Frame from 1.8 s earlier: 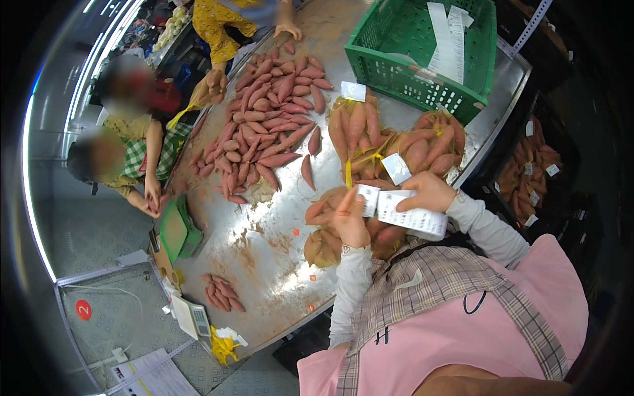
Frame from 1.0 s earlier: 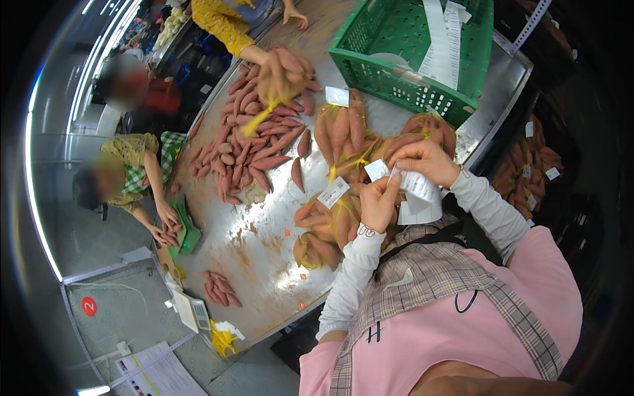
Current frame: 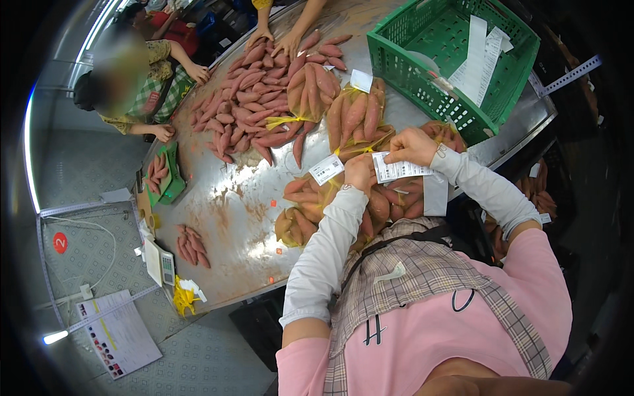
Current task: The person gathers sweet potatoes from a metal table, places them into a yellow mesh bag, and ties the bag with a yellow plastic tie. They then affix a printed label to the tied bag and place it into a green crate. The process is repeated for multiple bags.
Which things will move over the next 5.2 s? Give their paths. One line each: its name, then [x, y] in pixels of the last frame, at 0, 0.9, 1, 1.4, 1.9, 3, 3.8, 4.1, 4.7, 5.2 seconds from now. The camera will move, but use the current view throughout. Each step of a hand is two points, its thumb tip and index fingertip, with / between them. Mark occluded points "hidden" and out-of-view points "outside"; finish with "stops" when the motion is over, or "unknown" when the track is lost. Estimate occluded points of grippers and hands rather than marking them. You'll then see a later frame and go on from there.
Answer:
strip of white printed labels: [406, 168] [440, 142] [426, 140] [415, 153] [380, 135] [371, 136] [496, 156] [453, 216] [476, 177] [407, 194]
yellow mesh bag of sweet potatoes: [398, 196] [398, 196] [398, 196] [398, 196] [398, 196] [398, 196] [398, 196] [403, 164] [405, 157] [425, 150]
yellow mesh bag of sweet potatoes: [365, 218] [365, 218] [365, 218] [365, 218] [365, 218] [365, 218] [365, 218] [347, 208] [354, 208] [337, 203]
left hand: [369, 155]/[379, 153] [382, 149]/[378, 142] [390, 135]/[388, 130] [375, 108]/[371, 110] [360, 86]/[364, 82] [349, 82]/[356, 83] [340, 97]/[331, 85] [338, 183]/[324, 160] [367, 217]/[340, 173] [330, 207]/[304, 172]
right hand: [388, 161]/[397, 158] [434, 136]/[437, 138] [423, 134]/[424, 136] [392, 110]/[389, 110] [371, 88]/[372, 92] [360, 85]/[372, 92] [457, 122]/[453, 140] [407, 181]/[397, 149] [410, 177]/[413, 155] [417, 170]/[422, 142]

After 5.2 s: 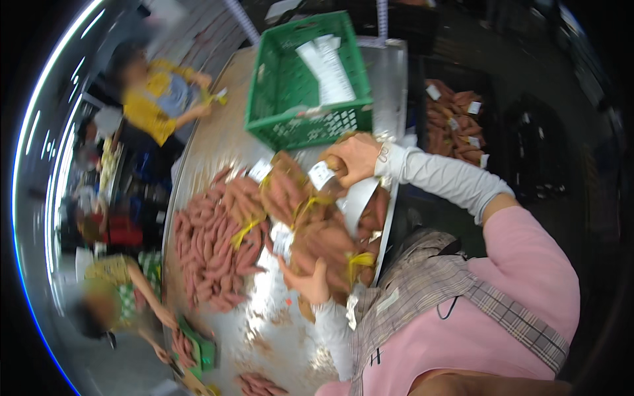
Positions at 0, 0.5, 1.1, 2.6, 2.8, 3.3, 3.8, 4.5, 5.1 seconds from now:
strip of white printed labels: [359, 201] [450, 164] [489, 129] [381, 194] [383, 195] [380, 191] [389, 200] [391, 208] [373, 224]
yellow mesh bag of sweet potatoes: [342, 163] [465, 123] [482, 102] hidden hidden hidden hidden hidden hidden
yellow mesh bag of sweet potatoes: [325, 255] [396, 149] [447, 144] hidden hidden hidden hidden hidden hidden
left hand: [320, 261]/[282, 255] [405, 177]/[359, 147] [453, 139]/[428, 127] [351, 199]/[333, 187] [373, 196]/[361, 188] [370, 208]/[360, 196] [384, 207]/[386, 202] [378, 207]/[380, 204] [345, 201]/[340, 190]
right hand: [348, 179]/[333, 161] [469, 128]/[470, 118] [488, 104]/[490, 102] [349, 179]/[347, 177] [357, 172]/[355, 176] [377, 187]/[368, 173] [393, 191]/[386, 179] [385, 200]/[384, 202] [361, 205]/[363, 210]

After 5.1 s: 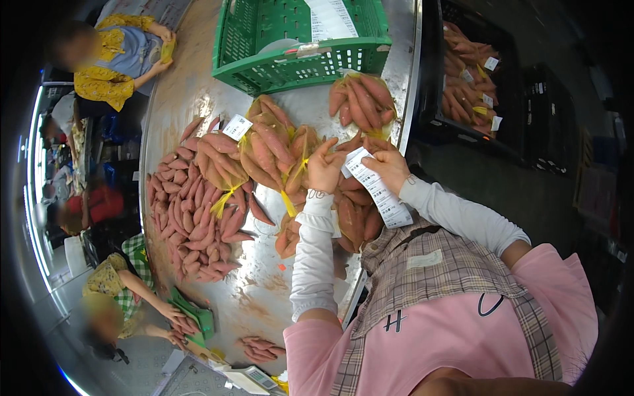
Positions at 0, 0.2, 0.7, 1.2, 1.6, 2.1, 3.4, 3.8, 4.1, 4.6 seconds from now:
strip of white printed labels: [376, 186] [373, 188] [374, 191] [375, 190] [396, 188] [381, 167] [525, 133] [515, 141] [516, 142] [532, 184]
yellow mesh bag of sweet potatoes: [266, 155] [266, 155] [266, 155] [266, 155] [266, 155] [266, 155] [275, 153] [354, 104] [495, 62] [494, 84]
yellow mesh bag of sweet potatoes: [359, 153] [359, 153] [359, 153] [359, 153] [359, 153] [360, 172] [507, 115] [489, 119] [480, 129] [480, 129]
left hand: [344, 158]/[337, 142] [338, 158]/[337, 145] [345, 158]/[344, 146] [349, 158]/[342, 144] [349, 159]/[339, 144] [354, 169]/[345, 147] [246, 144]/[246, 145] [303, 65]/[296, 69] [481, 44]/[478, 44] [493, 67]/[482, 50]
right hand: [364, 163]/[365, 167] [361, 161]/[362, 167] [359, 161]/[362, 168] [355, 170]/[361, 170] [392, 186]/[389, 182] [375, 167]/[362, 153] [518, 116]/[517, 111] [510, 123]/[511, 121] [512, 131]/[511, 126] [533, 176]/[533, 172]

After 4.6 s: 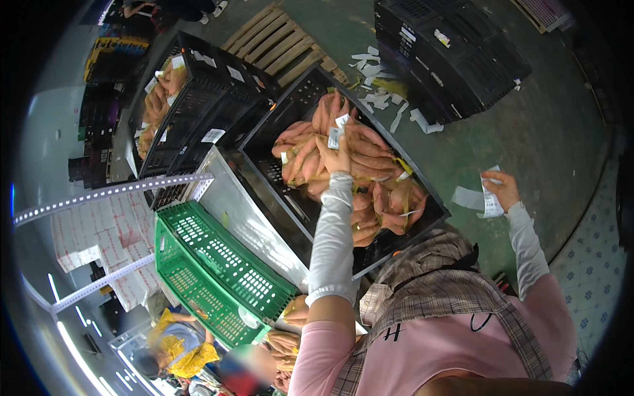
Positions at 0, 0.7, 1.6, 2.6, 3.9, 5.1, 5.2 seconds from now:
strip of white printed labels: [489, 195] [408, 229] [367, 359] [357, 352] [360, 348] [351, 359] [353, 357]
yellow mesh bag of sweet potatoes: [365, 153] [354, 169] hidden hidden hidden hidden hidden
left hand: [345, 140]/[321, 135] [374, 175]/[347, 150] [355, 371]/[348, 372] [353, 362]/[347, 355] [352, 359]/[345, 358] [344, 370]/[343, 369] [345, 368]/[345, 366]
right hand: [485, 185]/[483, 177] [407, 232]/[401, 228] [352, 361]/[355, 358] [349, 361]/[350, 353] [357, 357]/[355, 352] [343, 369]/[344, 364] [346, 369]/[346, 362]

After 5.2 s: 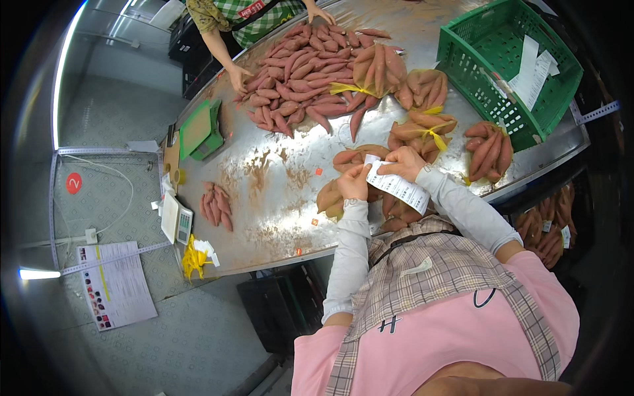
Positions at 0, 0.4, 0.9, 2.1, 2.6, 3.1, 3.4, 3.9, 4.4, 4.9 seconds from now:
strip of white printed labels: [398, 187] [391, 177] [394, 175] [405, 198] [383, 221] [369, 216] [365, 211] [365, 212] [435, 202] [421, 210]
left hand: [367, 165]/[367, 164] [362, 163]/[368, 162] [362, 160]/[369, 162] [351, 179]/[346, 173] [357, 224]/[352, 223] [340, 211]/[343, 204] [339, 211]/[343, 204] [340, 209]/[346, 205] [353, 206]/[348, 204] [361, 219]/[354, 217]
right hand: [381, 172]/[387, 172] [375, 166]/[380, 162] [375, 167]/[379, 160] [394, 188]/[386, 184] [367, 219]/[361, 215] [351, 218]/[357, 206] [346, 214]/[351, 200] [347, 211]/[343, 196] [430, 199]/[428, 194] [420, 211]/[415, 202]

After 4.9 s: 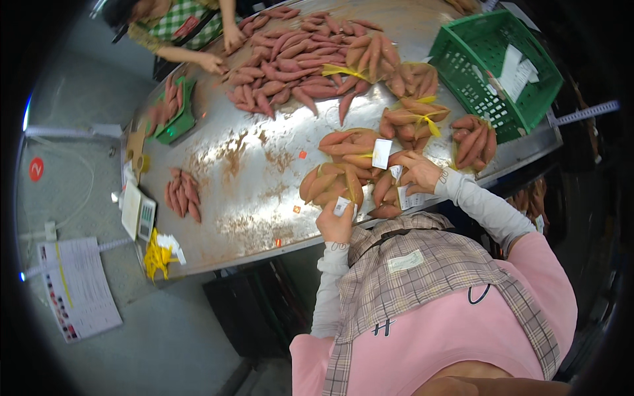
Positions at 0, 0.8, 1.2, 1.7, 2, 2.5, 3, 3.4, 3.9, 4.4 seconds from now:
strip of white printed labels: [412, 195] [438, 199] [561, 232] [552, 239] [549, 245] [553, 232] [476, 176] [466, 164] [454, 152] [472, 166]
yellow mesh bag of sweet potatoes: [331, 186] [344, 195] [474, 201] [545, 209] [518, 204] hidden hidden hidden hidden hidden
yellow mesh bag of sweet potatoes: [393, 190] [434, 184] [545, 236] [559, 215] [555, 213] hidden hidden hidden hidden hidden
yellow mesh bag of sweet potatoes: [413, 122] [413, 122] [413, 122] [413, 122] [413, 122] [413, 122] [413, 122] [413, 122] [420, 135] [445, 166]
left hand: [351, 205]/[342, 203] [328, 195]/[329, 196] [476, 205]/[475, 202] [553, 203]/[550, 208] [520, 186]/[515, 188] [519, 202]/[519, 192] [355, 174]/[351, 163] [412, 112]/[408, 100] [413, 124]/[399, 113] [432, 170]/[426, 164]
right hand: [412, 197]/[407, 187] [443, 200]/[446, 194] [567, 223]/[566, 225] [570, 224]/[568, 226] [564, 237]/[562, 237] [554, 223]/[551, 217] [480, 166]/[474, 161] [467, 152]/[463, 151] [447, 118]/[441, 122] [474, 157]/[468, 156]

